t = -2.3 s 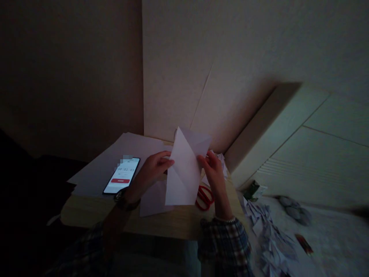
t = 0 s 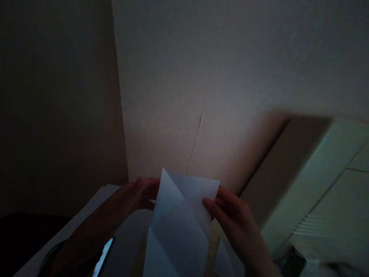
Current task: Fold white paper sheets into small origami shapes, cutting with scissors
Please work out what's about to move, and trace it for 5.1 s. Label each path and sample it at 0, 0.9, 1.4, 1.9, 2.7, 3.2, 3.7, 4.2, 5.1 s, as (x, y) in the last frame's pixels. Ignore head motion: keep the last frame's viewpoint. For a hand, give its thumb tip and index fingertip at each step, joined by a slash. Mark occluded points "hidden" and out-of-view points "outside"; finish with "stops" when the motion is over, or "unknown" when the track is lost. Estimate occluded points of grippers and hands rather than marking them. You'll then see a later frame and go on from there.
creased white paper sheet: (182, 223) (185, 220) (200, 209) (199, 212) (196, 214) (180, 231) (175, 232) (161, 244) (161, 238)
smartphone with lit screen: (103, 258) (103, 258) outside (81, 267) (95, 262) stops
left hand: (147, 178)/(169, 188) (125, 202)/(130, 186) (97, 254)/(103, 217) (102, 247)/(123, 206) (123, 198)/(120, 177) (171, 207)/(178, 195) (161, 221)/(175, 207) (130, 239)/(171, 206) (166, 194)/(160, 203)
right hand: (202, 199)/(197, 198) (209, 195)/(207, 193) (221, 195)/(224, 185) (219, 196)/(221, 188) (219, 196)/(220, 187) (207, 195)/(203, 188) (196, 197)/(195, 181) (186, 200)/(185, 187) (183, 207)/(179, 210)

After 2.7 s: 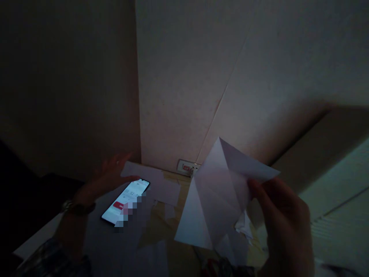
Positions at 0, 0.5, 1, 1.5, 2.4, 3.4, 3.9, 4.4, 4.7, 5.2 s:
creased white paper sheet: (219, 194) (205, 207) (204, 207) (192, 216) (189, 211) (191, 209) (201, 210) stops
left hand: (142, 172)/(138, 153) (197, 184)/(200, 175) (193, 196)/(203, 185) (171, 208)/(197, 183) (192, 172)/(184, 180) (201, 184)/(193, 178) (187, 188)/(187, 180) (182, 182)/(185, 178) (185, 190)/(188, 180) (186, 191)/(190, 188)
right hand: (246, 180)/(246, 171) (234, 178)/(228, 170) (223, 179)/(220, 163) (212, 180)/(210, 167) (213, 186)/(205, 188) (202, 196)/(201, 200) (217, 183)/(217, 198) (216, 185)/(219, 203) (219, 183)/(220, 201) (214, 188)/(215, 205)

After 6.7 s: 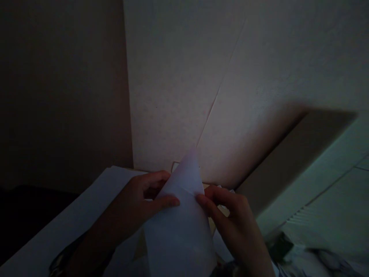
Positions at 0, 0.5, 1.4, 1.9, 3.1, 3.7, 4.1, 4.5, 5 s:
creased white paper sheet: (179, 219) (171, 222) (161, 230) (147, 230) (138, 219) (158, 230) (169, 232) (167, 237) (178, 217)
flat folded white paper piece: (221, 247) (221, 247) (221, 247) (221, 247) (211, 226) (215, 225) (219, 224) (222, 223) (222, 223)
left hand: (182, 197)/(182, 190) (179, 194)/(180, 181) (162, 172)/(155, 184) (146, 168)/(140, 172) (142, 168)/(137, 169) (161, 170)/(156, 170) (167, 173)/(164, 174) (170, 177)/(168, 183) (175, 205)/(174, 204)
right hand: (197, 193)/(198, 213) (184, 204)/(191, 225) (175, 213)/(185, 232) (192, 208)/(189, 218) (204, 206)/(205, 206) (167, 207)/(171, 212) (177, 208)/(183, 219) (174, 211)/(185, 221) unknown

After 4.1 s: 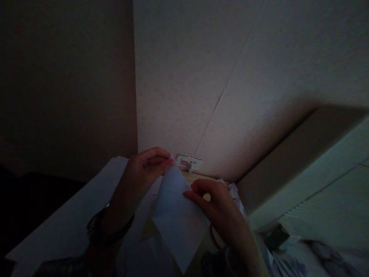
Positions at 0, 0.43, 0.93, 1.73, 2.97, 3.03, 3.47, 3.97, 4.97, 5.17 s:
creased white paper sheet: (178, 213) (173, 220) (182, 204) (178, 210) (176, 216) (176, 218) (172, 223) (170, 234) (183, 207) (184, 205)
left hand: (176, 160)/(173, 161) (176, 167)/(174, 172) (179, 192)/(178, 192) (179, 197)/(178, 195) (177, 194)/(174, 198) (177, 194)/(175, 197) (177, 191)/(174, 194) (173, 187)/(172, 187) (176, 192)/(174, 195) (176, 190)/(175, 192)

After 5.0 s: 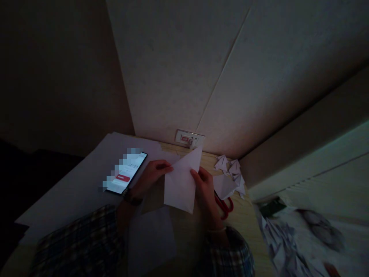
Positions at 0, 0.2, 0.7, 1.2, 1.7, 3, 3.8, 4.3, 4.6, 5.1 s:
creased white paper sheet: (182, 181) (183, 179) (186, 178) (183, 175) (180, 173) (181, 165) (178, 169) (181, 171) (174, 160) (182, 152)
left hand: (175, 168)/(173, 170) (174, 166)/(174, 167) (176, 168)/(176, 164) (173, 163)/(174, 163) (170, 159)/(169, 163) (172, 162)/(172, 156) (170, 159)/(167, 155) (172, 161)/(173, 160) (167, 157)/(168, 156) (163, 159)/(166, 152)
right hand: (191, 170)/(189, 172) (192, 169)/(192, 175) (196, 168)/(196, 174) (195, 169)/(194, 172) (190, 170)/(190, 172) (192, 171)/(195, 164) (192, 170)/(194, 166) (198, 169)/(196, 164) (194, 175)/(195, 158) (192, 170)/(193, 166)

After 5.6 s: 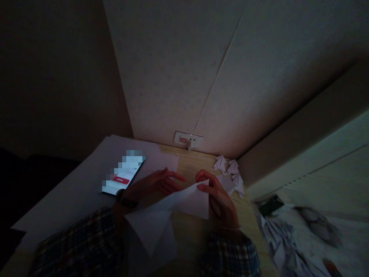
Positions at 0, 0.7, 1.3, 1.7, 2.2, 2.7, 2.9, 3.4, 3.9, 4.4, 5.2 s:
creased white paper sheet: (170, 208) (180, 186) (182, 181) (185, 180) (183, 196) (185, 191) (183, 182) (181, 182) (182, 183) (180, 187) (180, 182)
left hand: (174, 170)/(186, 181) (178, 171)/(180, 170) (181, 175)/(179, 161) (182, 180)/(184, 169) (181, 183)/(185, 184) (185, 184)/(184, 182) (182, 175)/(182, 173) (179, 173)/(181, 171) (180, 174)/(182, 163) (183, 173)/(185, 176) (180, 168)/(181, 169)

